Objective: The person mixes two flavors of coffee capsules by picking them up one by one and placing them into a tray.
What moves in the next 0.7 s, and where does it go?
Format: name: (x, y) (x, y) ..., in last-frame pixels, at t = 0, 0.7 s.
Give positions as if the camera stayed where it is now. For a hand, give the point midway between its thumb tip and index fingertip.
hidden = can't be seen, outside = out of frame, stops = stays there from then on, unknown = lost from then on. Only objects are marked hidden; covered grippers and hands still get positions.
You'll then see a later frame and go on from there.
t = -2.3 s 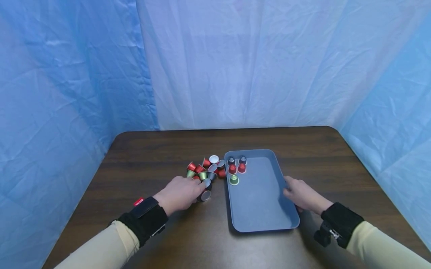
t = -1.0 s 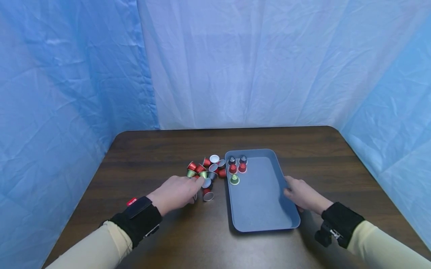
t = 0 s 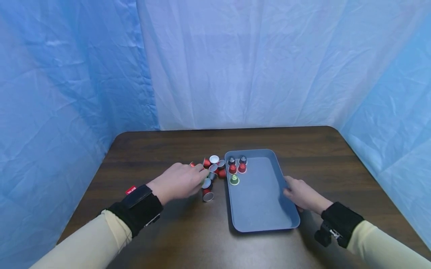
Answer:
left hand: (200, 183) (213, 175)

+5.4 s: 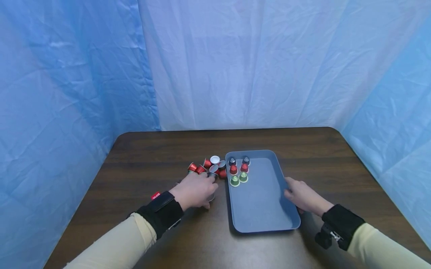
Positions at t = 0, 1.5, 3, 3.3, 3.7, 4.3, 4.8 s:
left hand: (210, 199) (213, 201) (210, 206) (212, 205) (211, 204) (205, 207) (213, 198)

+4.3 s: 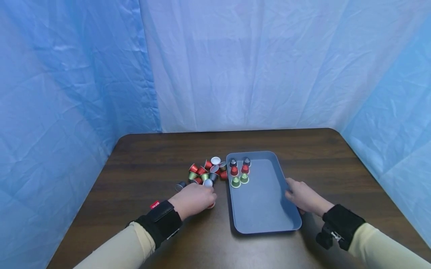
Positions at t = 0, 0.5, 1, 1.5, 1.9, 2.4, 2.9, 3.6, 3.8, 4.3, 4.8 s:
red coffee capsule: (212, 205) (216, 198) (223, 188) (232, 183) (239, 184) (238, 190) stops
left hand: (206, 208) (214, 199) (222, 189) (231, 185) (238, 186) (238, 189) (240, 191) (235, 190) (232, 188) (215, 183) (199, 179)

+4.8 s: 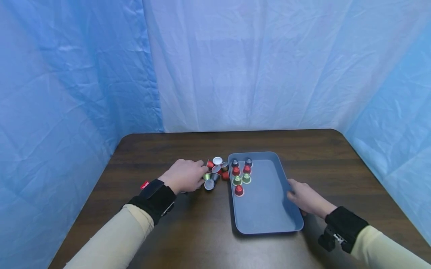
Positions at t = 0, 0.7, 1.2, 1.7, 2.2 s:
dark gray coffee capsule: hidden hidden hidden (194, 176) (211, 173)
left hand: (201, 179) (186, 186) (181, 193) (193, 178) (210, 174)

